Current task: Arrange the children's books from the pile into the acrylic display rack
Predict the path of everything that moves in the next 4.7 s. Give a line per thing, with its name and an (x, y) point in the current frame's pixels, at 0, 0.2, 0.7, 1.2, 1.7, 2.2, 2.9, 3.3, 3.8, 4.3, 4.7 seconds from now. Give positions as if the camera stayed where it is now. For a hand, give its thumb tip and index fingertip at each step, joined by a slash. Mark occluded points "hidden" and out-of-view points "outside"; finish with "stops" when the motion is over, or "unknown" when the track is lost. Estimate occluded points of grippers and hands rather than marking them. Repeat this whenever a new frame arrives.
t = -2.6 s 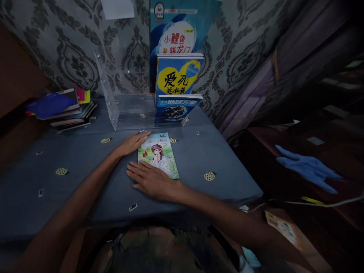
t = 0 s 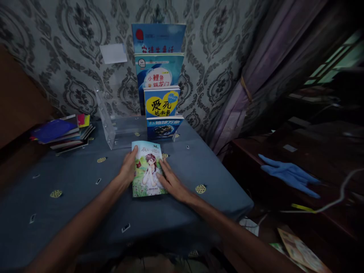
green book with girl on cover: (148, 169) (149, 164) (145, 160) (151, 182) (151, 184) (151, 183) (151, 184) (151, 184) (150, 183) (151, 185) (153, 204)
right hand: (156, 175)/(157, 159) (158, 166)/(159, 150) (160, 159)/(154, 155) (151, 186)/(137, 184) (144, 165)/(143, 154) (155, 164)/(151, 156) (158, 157)/(152, 151) (155, 161)/(151, 154) (154, 181)/(151, 167) (163, 217)/(156, 184) (177, 228)/(160, 210)

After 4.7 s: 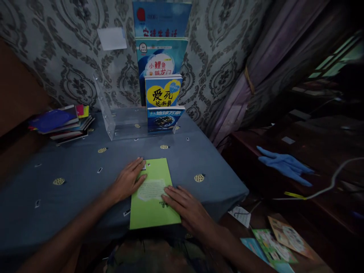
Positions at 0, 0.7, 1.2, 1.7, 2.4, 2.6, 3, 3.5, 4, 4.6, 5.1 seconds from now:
green book with girl on cover: (154, 191) (153, 160) (147, 164) stops
left hand: (145, 175)/(146, 162) (124, 159)/(141, 157) (135, 163)/(129, 151) (134, 157)/(136, 138) (154, 157)/(151, 144) (164, 161)/(161, 145) (162, 154)/(160, 144) (144, 148)/(140, 144) (134, 154)/(140, 146) (147, 150)/(147, 143) (165, 178)/(171, 170)
right hand: (176, 212)/(161, 196) (166, 163)/(162, 161) (162, 160)/(159, 155) (139, 156)/(136, 149) (157, 139)/(152, 134) (158, 137)/(152, 135) (157, 138)/(151, 136) (156, 147)/(150, 143) (159, 145)/(152, 141) stops

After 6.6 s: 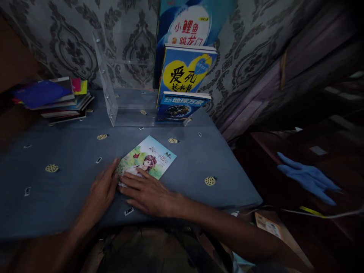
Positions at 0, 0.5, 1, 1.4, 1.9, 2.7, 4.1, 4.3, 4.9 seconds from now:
green book with girl on cover: (143, 165) (141, 166) (143, 166) (145, 170) (144, 179) (170, 165) (175, 99) (173, 104) (177, 103)
left hand: (117, 176)/(119, 160) (155, 183)/(153, 166) (146, 176)/(149, 172) (131, 156)/(129, 148) (133, 150)/(133, 150) (154, 163)/(145, 143) (160, 103)/(159, 98) (159, 104)/(158, 100) (162, 104)/(161, 104)
right hand: (126, 202)/(119, 189) (173, 160)/(167, 152) (180, 157)/(175, 148) (170, 172)/(164, 163) (165, 183)/(166, 160) (196, 177)/(191, 175) (195, 105)/(192, 102) (192, 108)/(188, 106) (195, 106)/(190, 103)

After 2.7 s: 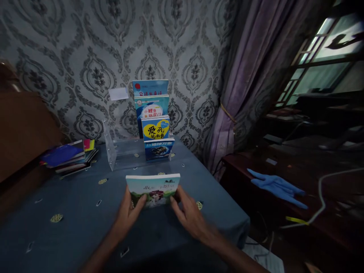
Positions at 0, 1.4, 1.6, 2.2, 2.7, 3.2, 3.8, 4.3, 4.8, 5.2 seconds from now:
green book with girl on cover: (154, 191) (155, 144) (155, 146) (158, 145) (158, 146) stops
thin dark blue book: (62, 154) (62, 154) (62, 154) (62, 154) (62, 154) (62, 154) (62, 154) (62, 154) (62, 153) (102, 189)
left hand: (141, 189)/(135, 177) (145, 147)/(145, 144) (145, 148)/(145, 146) (147, 148)/(147, 148) (145, 150)/(146, 148) (147, 150)/(147, 150) (144, 159)/(144, 153) (87, 162)/(89, 157) (57, 166)/(62, 160) (85, 210)/(101, 195)
right hand: (171, 195)/(168, 195) (169, 146)/(167, 144) (168, 148)/(166, 146) (170, 146)/(167, 144) (170, 146)/(167, 145) (171, 149)/(167, 145) (169, 160)/(169, 152) (137, 183)/(135, 182) (134, 181)/(133, 182) (147, 172)/(147, 171)

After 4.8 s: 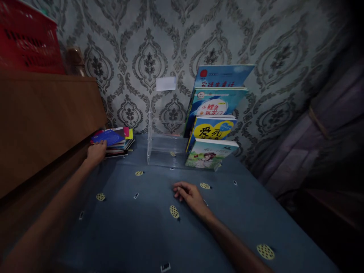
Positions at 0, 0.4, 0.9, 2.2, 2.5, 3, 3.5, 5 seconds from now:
thin dark blue book: (107, 137) (138, 183) (185, 223) (185, 223) (184, 224) (185, 224) (186, 227) (189, 230)
left hand: (103, 149)/(107, 144) (123, 200)/(137, 189) (176, 264)/outside (170, 205)/(172, 196) (168, 202)/(169, 196) (172, 202)/(175, 194) (187, 196)/(196, 193) (208, 245)/(220, 247)
right hand: (175, 187)/(172, 187) (190, 180)/(189, 178) (189, 182)/(184, 179) (188, 197)/(182, 187) (192, 191)/(193, 198) (193, 188)/(186, 182) (197, 184)/(190, 175) (192, 187)/(185, 182)

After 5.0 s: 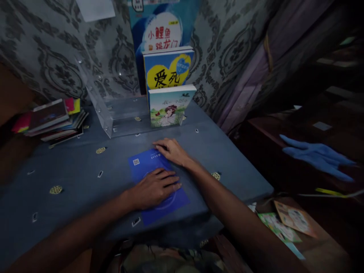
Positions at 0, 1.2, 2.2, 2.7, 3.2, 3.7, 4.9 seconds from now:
thin dark blue book: (156, 184) (156, 182) (157, 181) (165, 154) (170, 95) (167, 104) (168, 106)
left hand: (171, 189)/(181, 187) (146, 203)/(152, 192) (148, 148)/(144, 153) (149, 152)/(150, 153) (150, 103)/(151, 100) (155, 111)/(149, 111) (154, 108)/(150, 108)
right hand: (157, 146)/(151, 144) (155, 148)/(150, 147) (167, 182)/(168, 155) (181, 153)/(174, 153) (188, 97)/(184, 99) (186, 108)/(184, 107) (185, 108)/(181, 97)

